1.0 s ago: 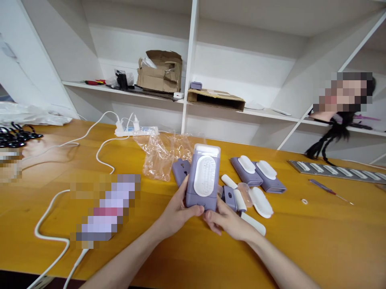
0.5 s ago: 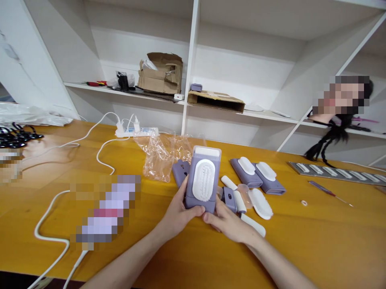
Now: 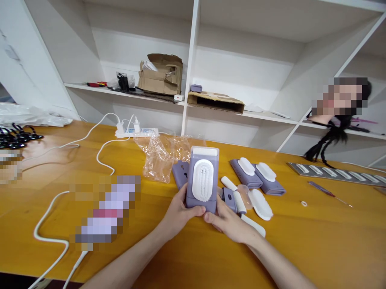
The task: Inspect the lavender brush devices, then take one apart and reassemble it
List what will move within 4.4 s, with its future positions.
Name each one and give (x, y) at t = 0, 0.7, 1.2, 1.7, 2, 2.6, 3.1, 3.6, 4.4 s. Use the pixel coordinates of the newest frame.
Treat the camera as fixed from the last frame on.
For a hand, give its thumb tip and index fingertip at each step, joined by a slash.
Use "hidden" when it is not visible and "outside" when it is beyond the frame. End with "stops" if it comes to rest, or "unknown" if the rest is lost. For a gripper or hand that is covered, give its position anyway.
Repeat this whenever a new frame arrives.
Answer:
lavender brush device with white bristle pad: (203, 180) (221, 199) (220, 194) (218, 190) (216, 190) (217, 198) (217, 195) (218, 198) (221, 201)
left hand: (206, 208)/(201, 186) (216, 229)/(215, 191) (215, 214)/(213, 208) (215, 215)/(212, 206) (211, 212)/(205, 194) (208, 209)/(206, 198) (209, 206)/(209, 196) (217, 229)/(215, 216) (221, 235)/(214, 226)
right hand: (204, 213)/(199, 187) (243, 178)/(224, 172) (239, 171)/(221, 169) (231, 169)/(218, 170) (234, 169)/(219, 170) (239, 175)/(211, 176) (234, 171)/(224, 173) (233, 172)/(220, 174) (240, 172)/(225, 176)

